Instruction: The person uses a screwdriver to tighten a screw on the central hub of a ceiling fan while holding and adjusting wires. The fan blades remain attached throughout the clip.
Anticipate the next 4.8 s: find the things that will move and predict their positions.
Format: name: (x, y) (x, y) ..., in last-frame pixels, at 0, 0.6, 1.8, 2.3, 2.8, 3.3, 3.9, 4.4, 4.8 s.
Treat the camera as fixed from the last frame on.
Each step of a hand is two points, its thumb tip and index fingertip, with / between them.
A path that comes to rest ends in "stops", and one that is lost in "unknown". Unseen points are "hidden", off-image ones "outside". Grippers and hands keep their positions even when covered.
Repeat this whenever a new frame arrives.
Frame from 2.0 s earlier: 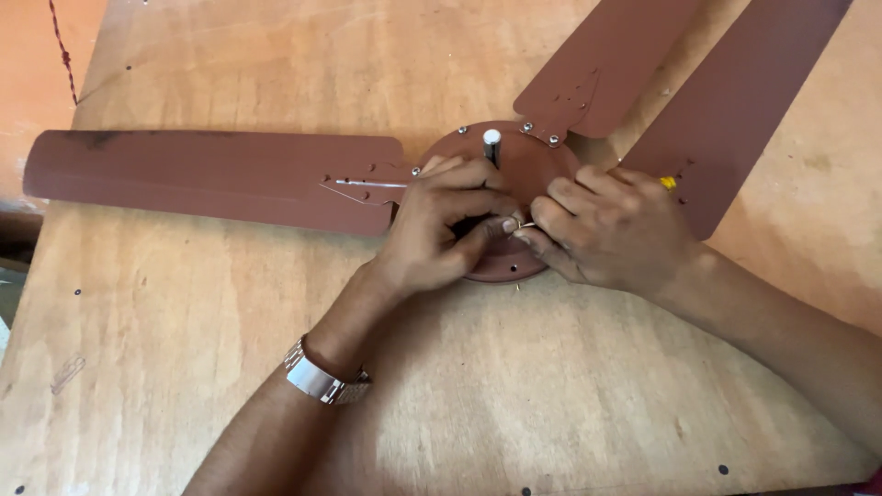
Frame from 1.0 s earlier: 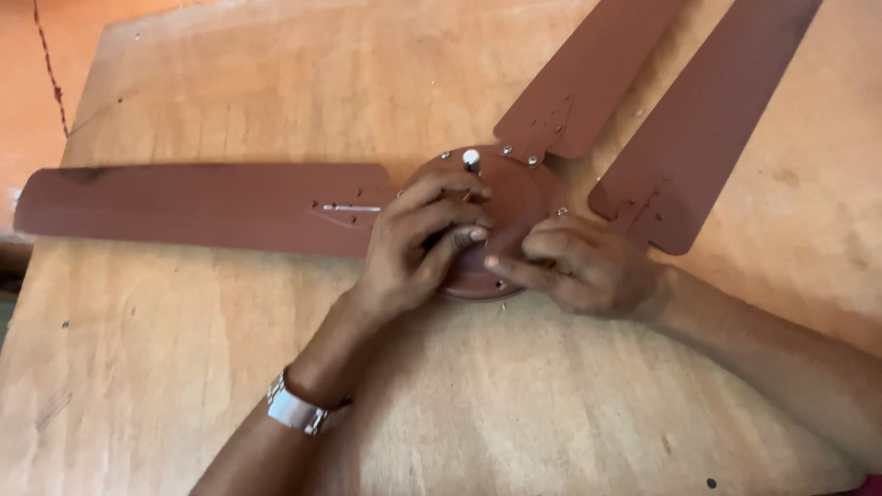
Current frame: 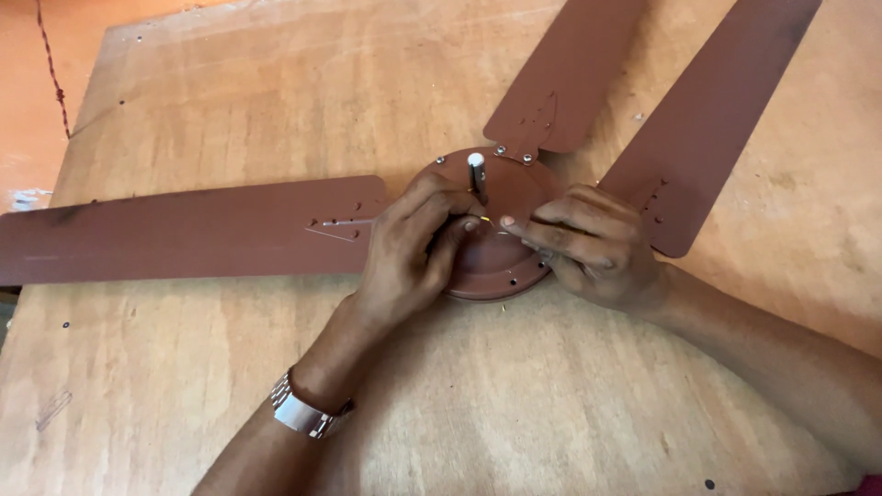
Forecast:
left hand: (468, 220)/(472, 209) (476, 232)/(472, 218) (476, 236)/(472, 222) (478, 230)/(477, 220) (477, 230)/(476, 220) (483, 240)/(482, 227) (476, 231)/(478, 222) stops
right hand: (535, 240)/(509, 225) (521, 238)/(509, 224) stops

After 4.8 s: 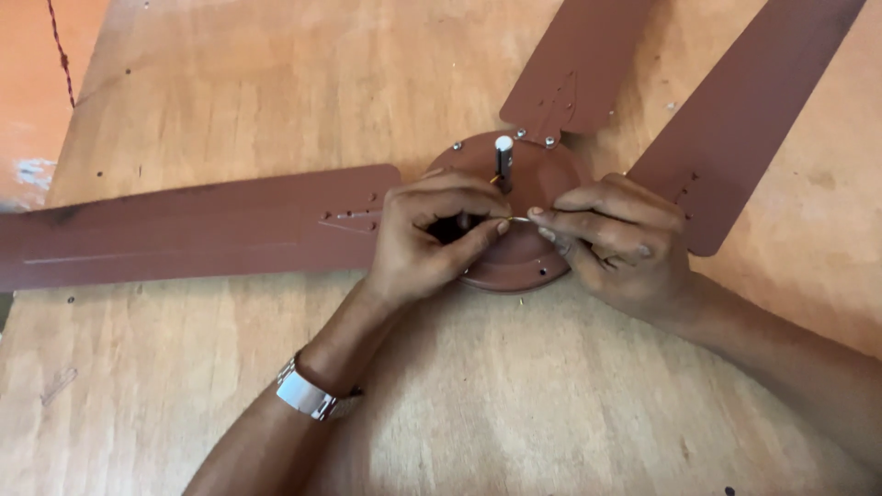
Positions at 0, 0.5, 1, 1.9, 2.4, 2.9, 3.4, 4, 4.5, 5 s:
yellow-handled screwdriver: (572, 233) (569, 238) (572, 237) (591, 218) (589, 228) (572, 201) (554, 237) (553, 240) (555, 231) (556, 232)
thin yellow fan wires: (503, 218) (505, 223) (510, 221) (502, 210) (514, 218) (498, 199) stops
left hand: (500, 223)/(502, 210) (501, 229)/(503, 218) (499, 223)/(509, 217) (504, 219)/(509, 203) (512, 232)/(517, 214) (497, 205)/(497, 198) stops
right hand: (541, 229)/(535, 216) (543, 234)/(533, 222) (539, 230)/(530, 216) (544, 221)/(542, 191) (541, 224)/(540, 213) (572, 202)/(540, 197) (543, 237)/(511, 216) (542, 240)/(515, 217) (548, 230)/(520, 222) (548, 227)/(520, 221)

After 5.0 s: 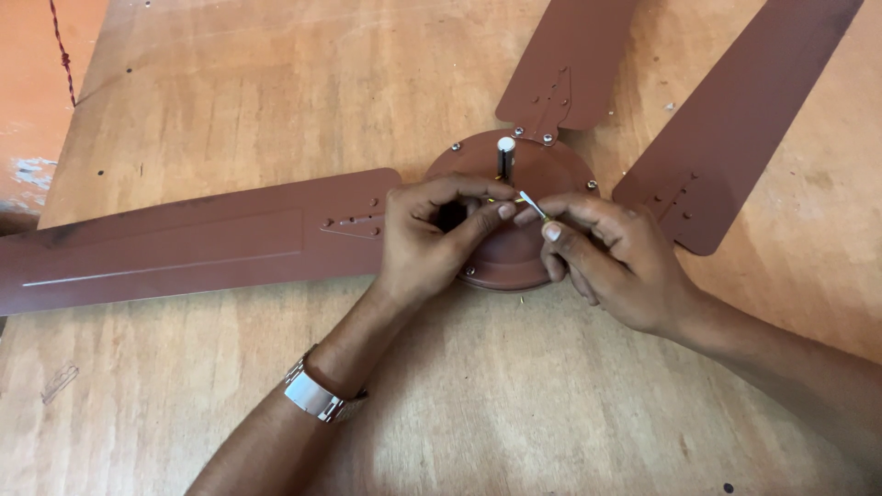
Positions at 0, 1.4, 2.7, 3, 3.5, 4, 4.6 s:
left hand: (502, 207)/(506, 191) (496, 210)/(483, 203) (501, 212)/(483, 215) (497, 205)/(483, 195) (496, 205)/(485, 199) stops
right hand: (552, 225)/(524, 220) (543, 236)/(520, 229) (545, 238)/(522, 226) (544, 235)/(525, 221) (544, 235)/(522, 222) (544, 235)/(521, 222) (539, 240)/(517, 231)

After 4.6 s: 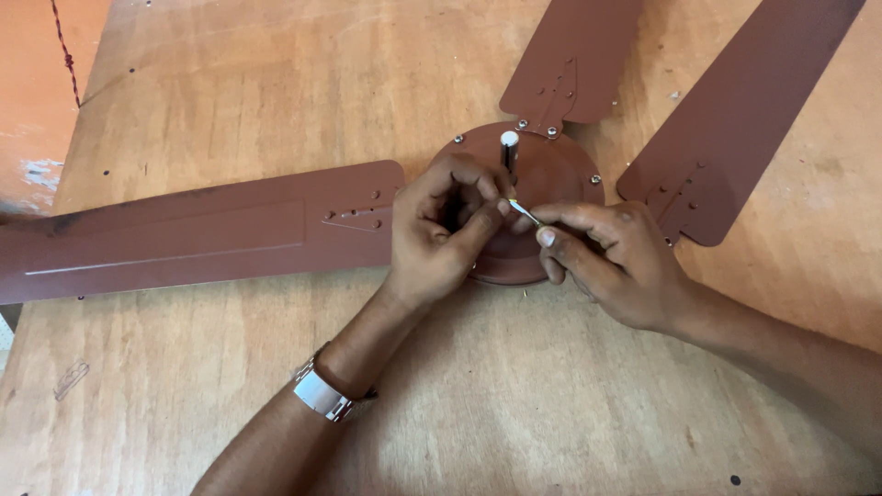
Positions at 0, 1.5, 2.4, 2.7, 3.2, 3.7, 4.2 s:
yellow-handled screwdriver: (554, 236) (584, 236) (582, 234) (583, 235) (579, 239) stops
left hand: (500, 203)/(488, 196) (480, 201)/(481, 207) (475, 201)/(479, 209) (473, 206)/(482, 210) (476, 193)/(480, 207) (492, 200)/(462, 225) (493, 200)/(456, 226)
right hand: (541, 233)/(519, 224) (555, 229)/(535, 208) stops

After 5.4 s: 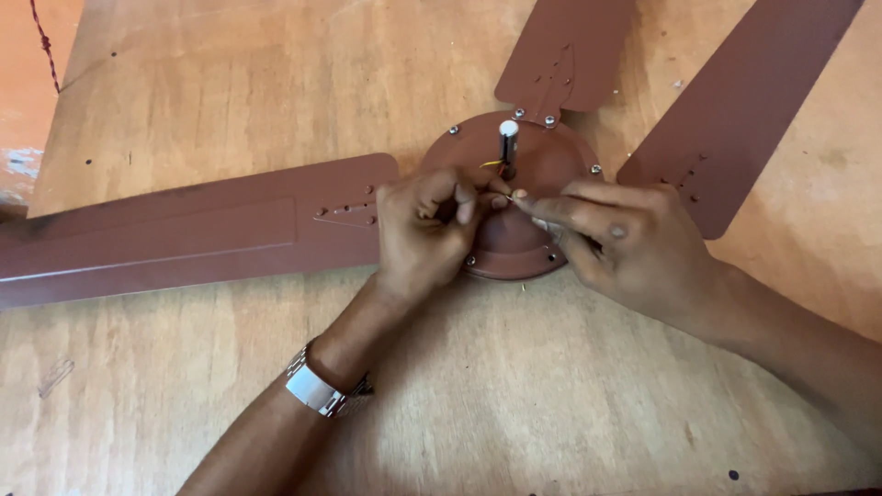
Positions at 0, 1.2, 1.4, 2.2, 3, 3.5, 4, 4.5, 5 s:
yellow-handled screwdriver: (568, 227) (590, 195) (593, 192) (586, 204) (579, 218) (646, 137) (691, 94) (646, 197) (640, 201)
thin yellow fan wires: (502, 193) (519, 195) (526, 195) (521, 202) stops
left hand: (481, 190)/(460, 215) (514, 200)/(517, 177) (510, 201)/(515, 189) (508, 207)/(515, 196) (505, 208)/(509, 202) (504, 202)/(503, 197) (506, 211)/(511, 204) (504, 208)/(506, 201) (504, 210)/(503, 203)
right hand: (557, 233)/(528, 207) (543, 202)/(551, 191) (549, 198)/(554, 193) (539, 203)/(546, 194) (532, 209)/(538, 196) (647, 117)/(632, 108) (680, 110)/(686, 86) (640, 211)/(645, 191) (631, 215)/(644, 201)

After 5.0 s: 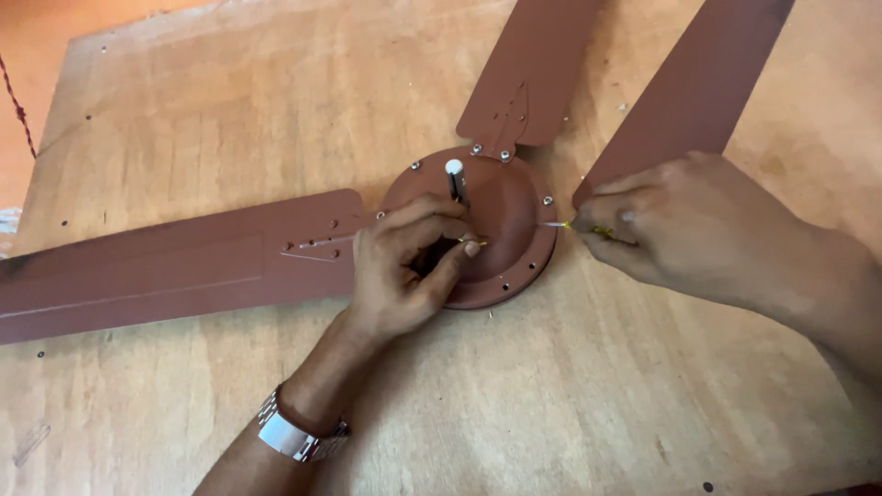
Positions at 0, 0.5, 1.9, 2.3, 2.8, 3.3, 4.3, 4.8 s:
yellow-handled screwdriver: (594, 229) (594, 219) (575, 261) (572, 261) (599, 254) (615, 245) (589, 249) (551, 229)
right hand: (586, 243)/(598, 229) (587, 239)/(574, 218) (593, 292)/(577, 271) (592, 291)/(572, 265) (598, 282)/(582, 254) (618, 271)/(602, 247) (595, 281)/(579, 252) (553, 247)/(539, 224)

